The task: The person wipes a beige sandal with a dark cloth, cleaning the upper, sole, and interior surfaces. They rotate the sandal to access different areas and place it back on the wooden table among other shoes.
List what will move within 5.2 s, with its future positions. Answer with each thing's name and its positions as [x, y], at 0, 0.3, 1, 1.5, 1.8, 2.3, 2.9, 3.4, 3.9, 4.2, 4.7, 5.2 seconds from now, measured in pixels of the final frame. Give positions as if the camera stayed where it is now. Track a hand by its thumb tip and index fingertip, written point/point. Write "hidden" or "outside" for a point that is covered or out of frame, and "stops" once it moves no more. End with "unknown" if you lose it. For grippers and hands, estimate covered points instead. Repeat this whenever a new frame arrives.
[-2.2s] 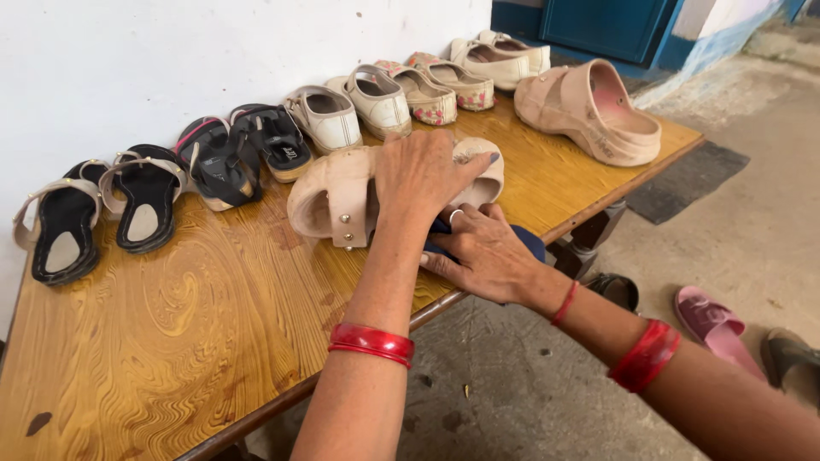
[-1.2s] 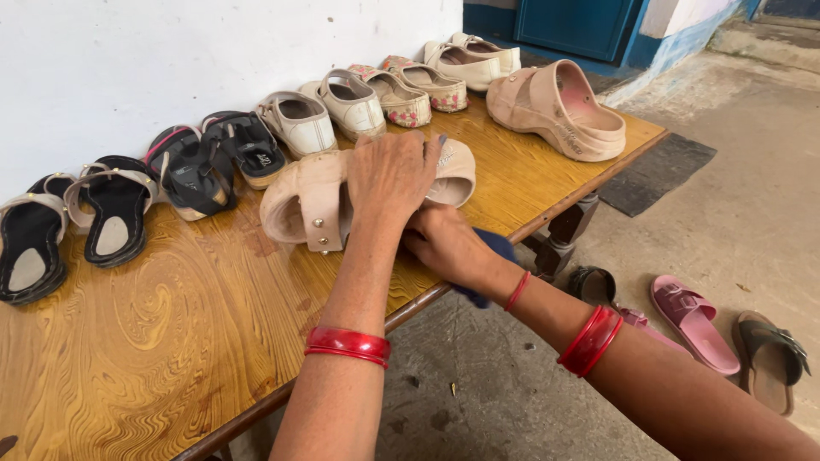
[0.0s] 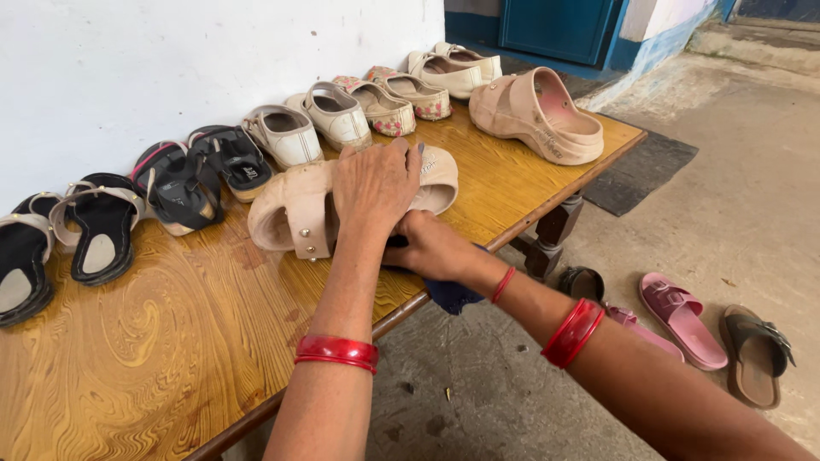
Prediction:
beige studded sandal: [350, 200] [348, 197] [347, 201] [347, 184] [383, 179] [380, 204] [365, 215] [355, 213] [356, 213] [357, 213] [364, 206] [366, 206]
dark blue cloth: [452, 287] [461, 266] [458, 271] [446, 271] [474, 247] [459, 273] [457, 267] [458, 262] [460, 262] [458, 265] [453, 272] [443, 279]
left hand: [417, 144]/[399, 164] [417, 144]/[400, 164] [416, 146]/[399, 161] [405, 129]/[388, 149] [373, 122]/[376, 142] [387, 157]/[377, 159] [369, 176]/[356, 171] [355, 177]/[347, 170] [354, 176]/[347, 169] [354, 174]/[348, 167] [359, 170]/[354, 163] [361, 168]/[355, 161]
right hand: [385, 253]/[379, 239] [390, 239]/[382, 223] [390, 243]/[380, 223] [383, 216]/[382, 195] [403, 218]/[395, 202] [386, 241]/[377, 211] [398, 250]/[398, 241] [396, 237]/[406, 236] [389, 235]/[392, 229] [389, 235]/[397, 229] [394, 236]/[403, 234] [389, 240]/[397, 233]

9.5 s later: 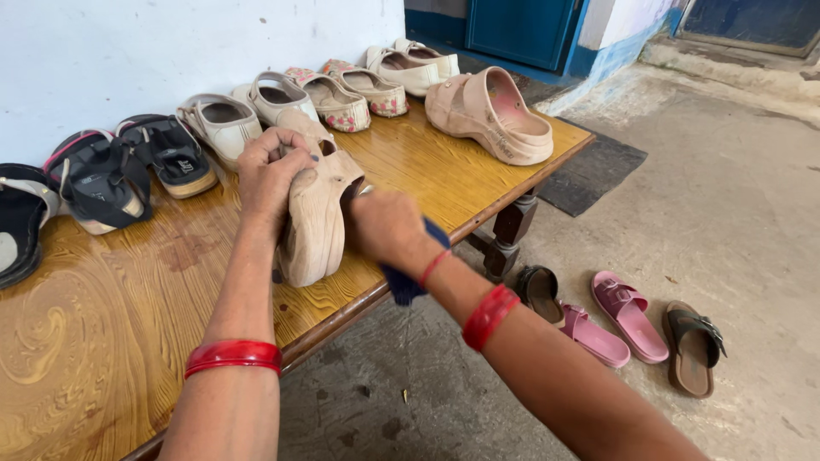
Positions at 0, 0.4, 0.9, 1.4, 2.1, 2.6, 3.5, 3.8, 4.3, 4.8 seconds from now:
beige studded sandal: [318, 197] [320, 195] [321, 195] [322, 192] [324, 195] [313, 199] [270, 147] [274, 120] [287, 113] [307, 119]
dark blue cloth: [414, 264] [412, 260] [416, 256] [413, 258] [410, 273] [423, 251] [415, 218] [422, 218] [442, 222] [455, 259]
left hand: [311, 157]/[305, 151] [311, 158]/[305, 151] [313, 159]/[307, 151] [314, 157]/[308, 151] [314, 154]/[309, 149] [301, 153]/[299, 151] [264, 110]/[286, 119] [291, 94]/[307, 73] [281, 40]/[205, 12] [315, 29]/[248, 52]
right hand: [351, 230]/[364, 225] [353, 225]/[359, 224] [350, 224]/[359, 221] [344, 222]/[355, 217] [348, 223]/[358, 210] [371, 207]/[361, 201] [379, 175]/[366, 140] [369, 186]/[371, 145] [395, 182]/[372, 155] [410, 199]/[411, 200]

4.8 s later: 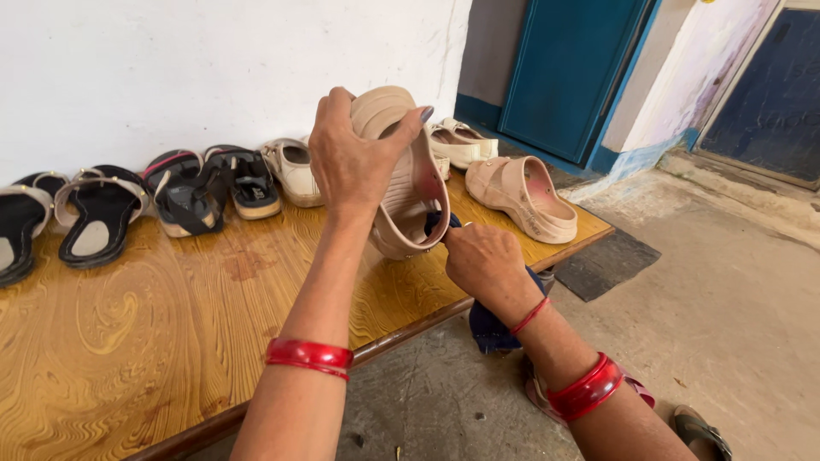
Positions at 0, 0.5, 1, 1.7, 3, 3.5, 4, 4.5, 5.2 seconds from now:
beige studded sandal: [400, 173] [400, 170] [415, 169] [417, 172] [455, 162] [453, 163] [449, 169] [452, 164] [426, 154]
dark blue cloth: [489, 310] [455, 316] [486, 302] [446, 305] [454, 317] [444, 323] [457, 306] [434, 333] [416, 314]
left hand: [424, 111]/[369, 118] [414, 102]/[354, 112] [438, 109]/[383, 112] [445, 116]/[392, 118] [474, 177]/[428, 165] [462, 172]/[425, 161] [456, 182]/[419, 169] [461, 173]/[419, 163] [425, 160]/[403, 163]
right hand: [459, 250]/[459, 251] [427, 266]/[423, 253] [446, 259]/[444, 250] [427, 272]/[414, 251] [406, 267]/[409, 239] [425, 274]/[423, 256] [433, 272]/[424, 250] [416, 279]/[408, 264] [401, 265]/[399, 254]

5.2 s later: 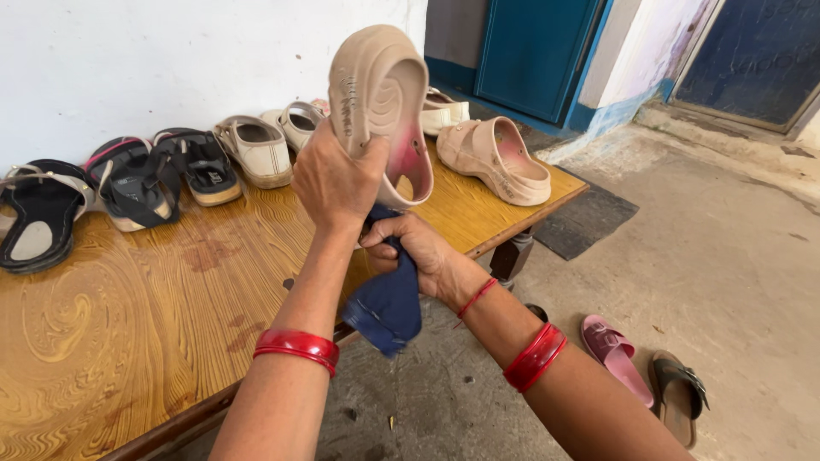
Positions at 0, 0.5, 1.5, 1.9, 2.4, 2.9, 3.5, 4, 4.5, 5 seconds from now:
beige studded sandal: [381, 125] [391, 133] [385, 131] [405, 139] [353, 103] [322, 148] [353, 163] [326, 174] [348, 170] [326, 166]
dark blue cloth: [388, 295] [473, 251] [396, 305] [456, 272] [372, 230] [385, 260] [415, 202] [450, 196] [425, 150] [445, 207]
left hand: [378, 132]/[358, 138] [395, 138]/[368, 134] [386, 142]/[363, 134] [412, 149]/[382, 136] [334, 62]/[321, 49] [348, 77]/[334, 60] [305, 55]/[295, 65] [263, 51]/[266, 50] [329, 45]/[322, 51] [240, 78]/[245, 82]
right hand: [368, 246]/[366, 234] [402, 238]/[398, 220] [376, 249]/[371, 232] [416, 236]/[403, 221] [368, 138]/[377, 161] [350, 220]/[353, 223] [403, 148]/[398, 169] [448, 145]/[437, 149] [435, 164]/[409, 155] [435, 164]/[423, 157]

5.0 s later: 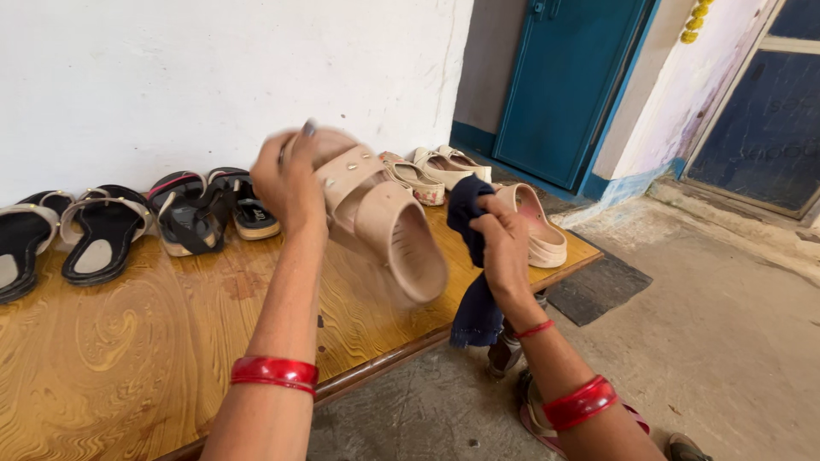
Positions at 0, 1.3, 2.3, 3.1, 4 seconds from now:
beige studded sandal: [372, 215] [384, 284] [372, 298] [376, 289] [381, 282]
dark blue cloth: [475, 262] [448, 256] [377, 220] [382, 213] [377, 208]
left hand: [312, 137]/[314, 140] [374, 229]/[380, 227] [368, 256]/[375, 243] [370, 253]/[372, 237] [368, 253]/[369, 235]
right hand: [470, 223]/[458, 216] [452, 258]/[460, 237] [387, 234]/[394, 207] [383, 231]/[391, 211] [391, 201]/[392, 203]

